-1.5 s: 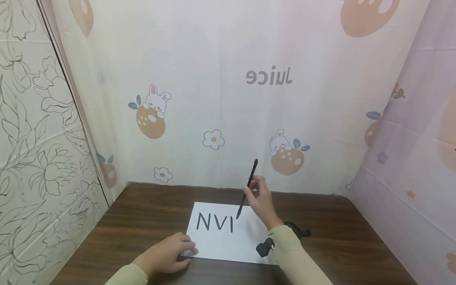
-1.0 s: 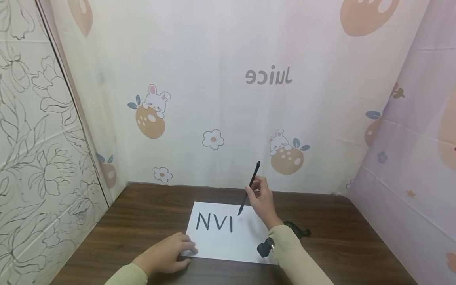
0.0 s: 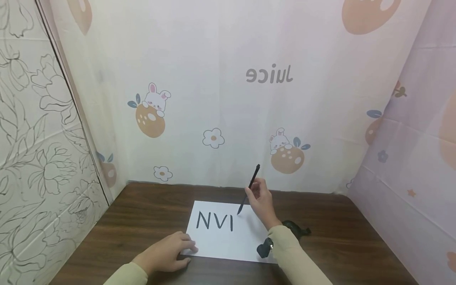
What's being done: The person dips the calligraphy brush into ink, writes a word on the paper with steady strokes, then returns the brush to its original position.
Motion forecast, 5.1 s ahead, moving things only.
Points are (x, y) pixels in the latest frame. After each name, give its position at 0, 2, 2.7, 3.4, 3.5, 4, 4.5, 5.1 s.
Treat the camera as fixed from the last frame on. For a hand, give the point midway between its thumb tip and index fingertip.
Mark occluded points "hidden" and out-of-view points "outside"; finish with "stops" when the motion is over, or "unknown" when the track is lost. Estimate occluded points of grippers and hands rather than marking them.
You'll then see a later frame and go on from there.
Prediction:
black calligraphy brush: (249, 189) (248, 192) (248, 193) (247, 194) (247, 195) stops

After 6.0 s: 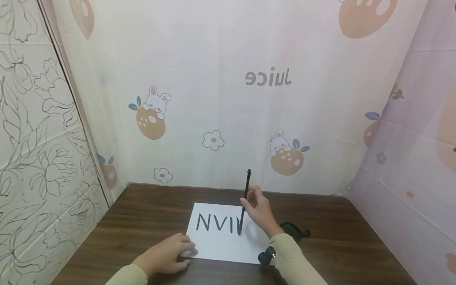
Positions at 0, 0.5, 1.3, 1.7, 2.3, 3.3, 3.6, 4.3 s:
black calligraphy brush: (244, 201) (246, 200) (251, 192) (252, 190) (251, 190) (252, 191) stops
right hand: (251, 197) (252, 196) (259, 187) (259, 186) (258, 186) (259, 188) stops

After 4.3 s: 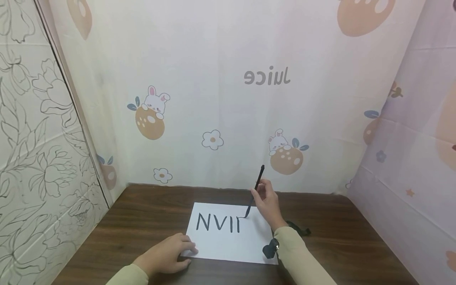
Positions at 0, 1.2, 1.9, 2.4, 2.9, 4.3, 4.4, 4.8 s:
black calligraphy brush: (254, 191) (256, 192) (256, 193) (256, 195) (255, 196) (251, 199) stops
right hand: (261, 188) (262, 188) (262, 189) (262, 190) (261, 192) (255, 195) stops

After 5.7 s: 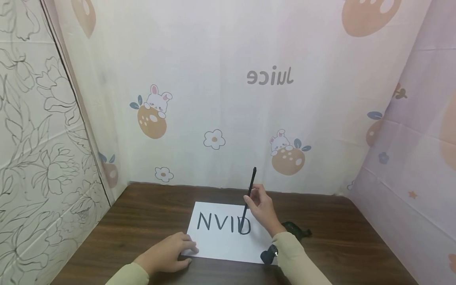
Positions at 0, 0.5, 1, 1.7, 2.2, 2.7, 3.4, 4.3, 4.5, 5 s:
black calligraphy brush: (248, 199) (250, 198) (256, 193) (262, 188) (265, 188) (266, 189) stops
right hand: (254, 194) (256, 192) (263, 188) (269, 184) (272, 184) (274, 185) (273, 187) stops

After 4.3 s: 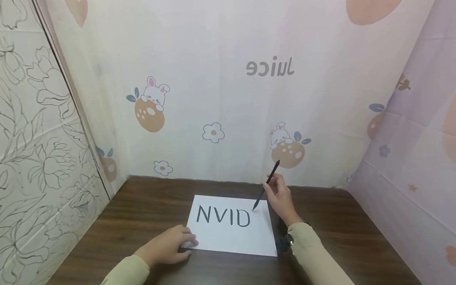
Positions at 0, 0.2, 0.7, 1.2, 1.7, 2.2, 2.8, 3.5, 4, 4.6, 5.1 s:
black calligraphy brush: (266, 184) (266, 185) (266, 186) (266, 187) (266, 187) (266, 188) (265, 190) (264, 191) stops

